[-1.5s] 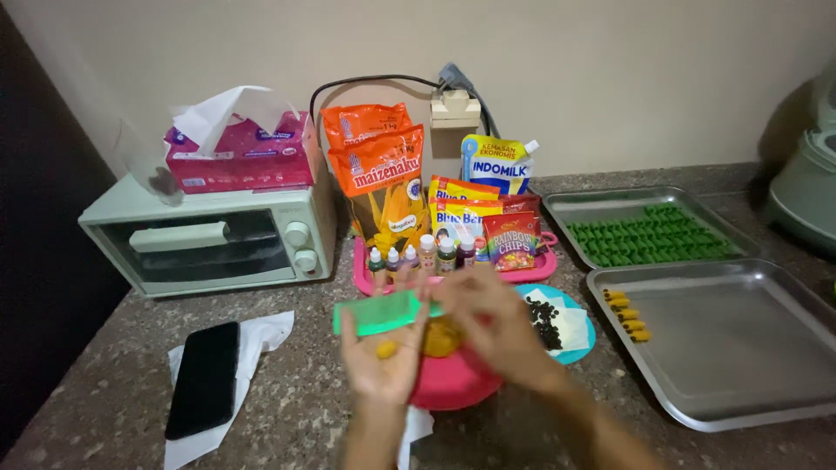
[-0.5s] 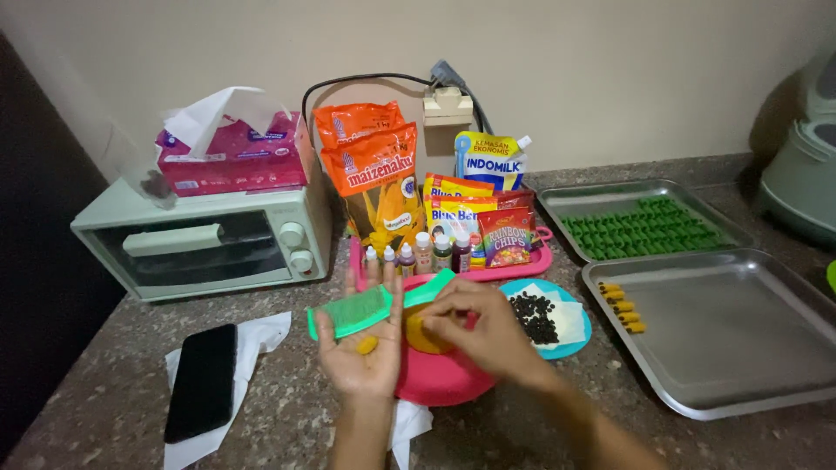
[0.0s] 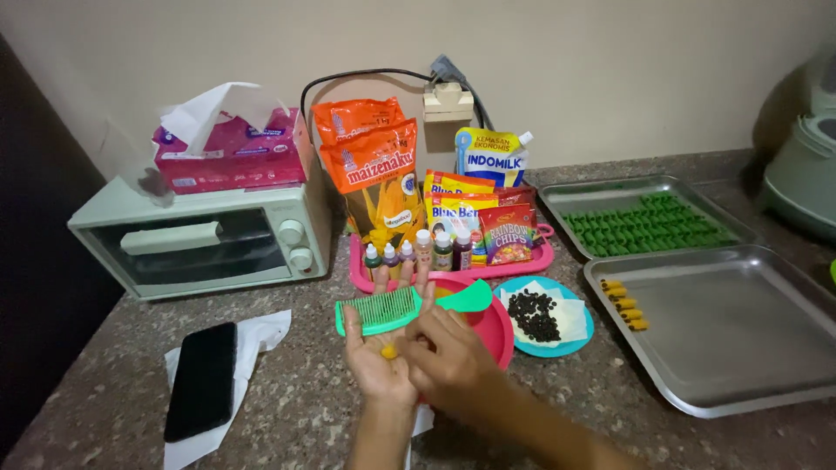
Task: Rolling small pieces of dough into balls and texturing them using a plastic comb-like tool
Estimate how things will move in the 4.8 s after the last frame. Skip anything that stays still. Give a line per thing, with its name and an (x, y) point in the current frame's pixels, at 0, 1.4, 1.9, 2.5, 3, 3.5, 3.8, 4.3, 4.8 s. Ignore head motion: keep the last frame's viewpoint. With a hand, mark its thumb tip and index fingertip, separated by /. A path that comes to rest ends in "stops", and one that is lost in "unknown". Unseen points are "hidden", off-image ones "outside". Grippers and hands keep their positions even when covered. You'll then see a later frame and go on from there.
green plastic comb: (408, 305) (424, 321) (454, 317) (426, 321) (414, 323) (446, 329) (445, 333) (460, 333) (427, 324)
small yellow dough piece: (389, 351) (433, 356) (434, 354) (435, 352) hidden hidden hidden (459, 322) (432, 310)
left hand: (348, 304)/(382, 269) (384, 297)/(434, 261) (373, 316)/(395, 264) (377, 305)/(429, 271) (386, 306)/(428, 272) (443, 310)/(473, 286) (436, 312)/(467, 285) (440, 310)/(461, 284) (408, 302)/(429, 277)
right hand: (419, 344)/(407, 349) (406, 277)/(395, 234) (388, 318)/(380, 270) (412, 267)/(397, 230) (401, 301)/(399, 248) (458, 256)/(448, 220) (443, 265)/(435, 233) (467, 252)/(453, 220) (425, 315)/(423, 304)

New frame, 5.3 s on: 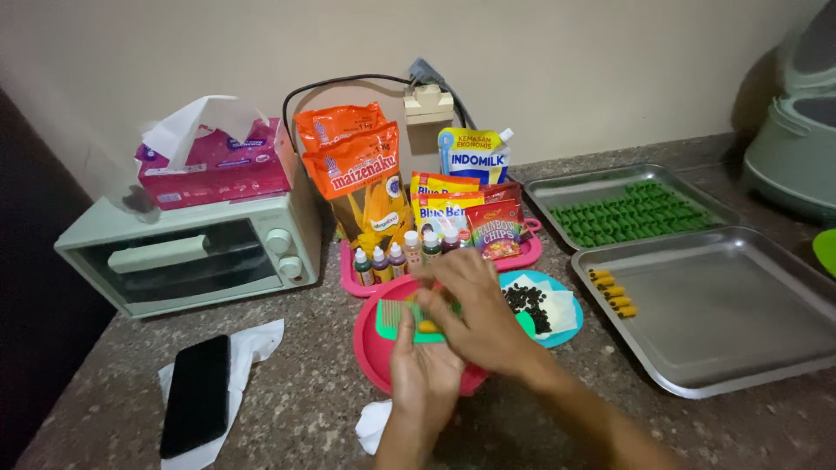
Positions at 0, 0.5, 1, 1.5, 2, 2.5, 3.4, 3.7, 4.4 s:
green plastic comb: (423, 328) (468, 344) (446, 331) (448, 332) (453, 333) (465, 337) (474, 341) (476, 344) (479, 352)
small yellow dough piece: (427, 325) (433, 319) (439, 314) (445, 308) (447, 311) (449, 313) (456, 319) (461, 320) (468, 326)
left hand: (406, 309)/(429, 289) (451, 314)/(479, 287) (422, 306)/(446, 291) (425, 306)/(443, 296) (431, 306)/(459, 287) (432, 305)/(462, 286) (440, 308)/(472, 293) (446, 312)/(478, 298) (453, 316)/(482, 311)
right hand: (417, 298)/(414, 288) (453, 255)/(441, 246) (437, 300)/(435, 282) (437, 321)/(438, 305) (453, 321)/(449, 313) (555, 278)/(543, 289) (550, 288)/(549, 298) (518, 282)/(520, 287) (471, 317)/(473, 323)

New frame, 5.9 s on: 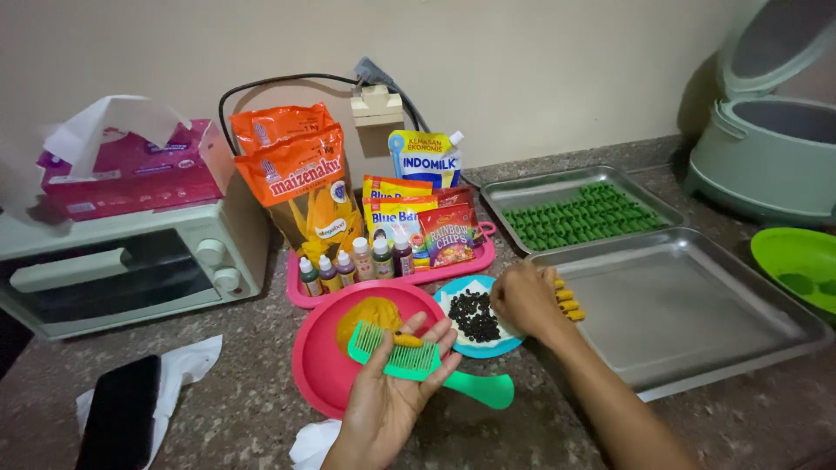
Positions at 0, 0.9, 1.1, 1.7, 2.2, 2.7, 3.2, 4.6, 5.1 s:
green plastic comb: (423, 364) (396, 359) (398, 360) (402, 356) (436, 365) (445, 365) (439, 362) (322, 322) (326, 323)
small yellow dough piece: (408, 341) (391, 336) (395, 337) (400, 334) (450, 322) (585, 314) (578, 322) stops
left hand: (389, 331)/(425, 318) (384, 332)/(401, 323) (386, 333)/(401, 324) (377, 330)/(403, 322) (393, 336)/(435, 313) (409, 332)/(449, 314) (402, 333)/(441, 314) (272, 321)/(302, 283) (274, 330)/(301, 291)
right hand: (503, 297)/(499, 310) (390, 346)/(391, 346) (393, 344)/(395, 340) (404, 348)/(395, 322) (460, 323)/(455, 319) (608, 315)/(591, 314) (588, 319)/(578, 317) (471, 311)/(453, 316) (385, 346)/(394, 304)

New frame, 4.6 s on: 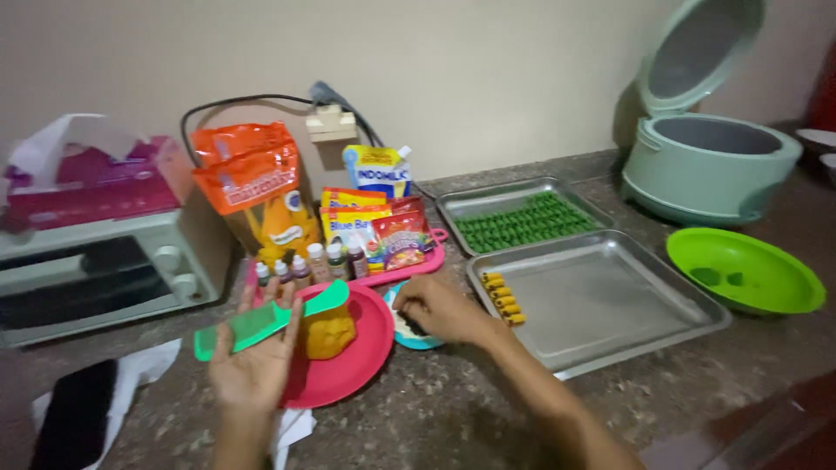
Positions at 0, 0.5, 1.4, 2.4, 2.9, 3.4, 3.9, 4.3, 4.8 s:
left hand: (222, 318)/(253, 284) (228, 330)/(255, 293) stops
right hand: (414, 308)/(398, 312) (336, 343)/(346, 304) (336, 332)/(332, 308) (350, 341)/(354, 327) (351, 341)/(357, 332) (338, 339)/(344, 313) (347, 334)/(350, 330) (342, 322)/(340, 312) (345, 333)/(340, 321)

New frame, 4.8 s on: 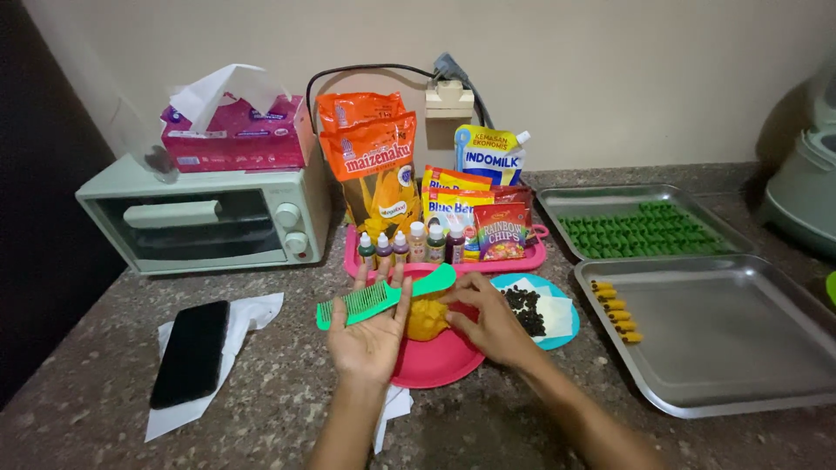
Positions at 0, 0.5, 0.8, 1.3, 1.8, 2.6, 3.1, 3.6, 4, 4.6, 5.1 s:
small yellow dough piece: hidden hidden (445, 326) (448, 323) (370, 329) (358, 326) (364, 328) (364, 327) (362, 328) (364, 329) (380, 330)
left hand: (337, 296)/(364, 264) (336, 298)/(362, 263) (335, 299)/(362, 265) (333, 296)/(362, 263) (338, 288)/(368, 262) (333, 294)/(347, 266) (338, 295)/(354, 269) (340, 294)/(357, 269) (340, 294)/(355, 269) (340, 294)/(355, 270) (354, 287)/(375, 266)
right hand: (446, 316)/(442, 303) (447, 323)/(442, 315) (448, 326)/(444, 320) (452, 319)/(444, 318) (424, 364)/(368, 326) (459, 310)/(442, 279) (449, 319)/(433, 302) (449, 323)/(437, 313) (462, 323)/(453, 321) (470, 336)/(467, 338) (418, 332)/(387, 318)

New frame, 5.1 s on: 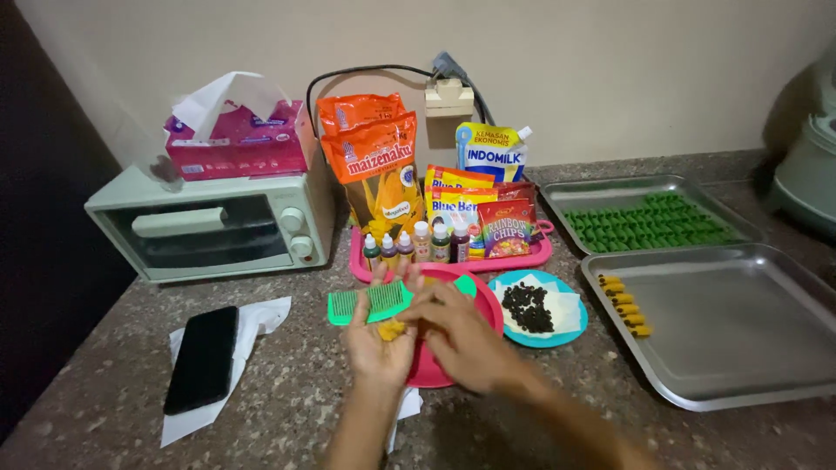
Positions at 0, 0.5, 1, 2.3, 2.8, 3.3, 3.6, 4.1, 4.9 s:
green plastic comb: (395, 299) (399, 302) (418, 306) (412, 308) (411, 310) (411, 306) (411, 307) (376, 296) (404, 314)
small yellow dough piece: (389, 330) (405, 334) (420, 338) (401, 341) (406, 339) (405, 338) (404, 334) (365, 324) hidden
left hand: (362, 288)/(382, 266) (369, 286)/(385, 266) (404, 288)/(423, 276) (367, 293)/(402, 267) (367, 294)/(401, 266) (381, 288)/(405, 264) (377, 289)/(399, 264) (335, 287)/(350, 262) (407, 296)/(449, 266)
right hand: (426, 331)/(396, 318) (405, 357)/(385, 336) (424, 284)/(399, 256) (407, 337)/(397, 325) (408, 339)/(409, 335) (403, 329)/(405, 335) (411, 317)/(409, 317) (449, 304)/(447, 303) (392, 302)/(365, 252)

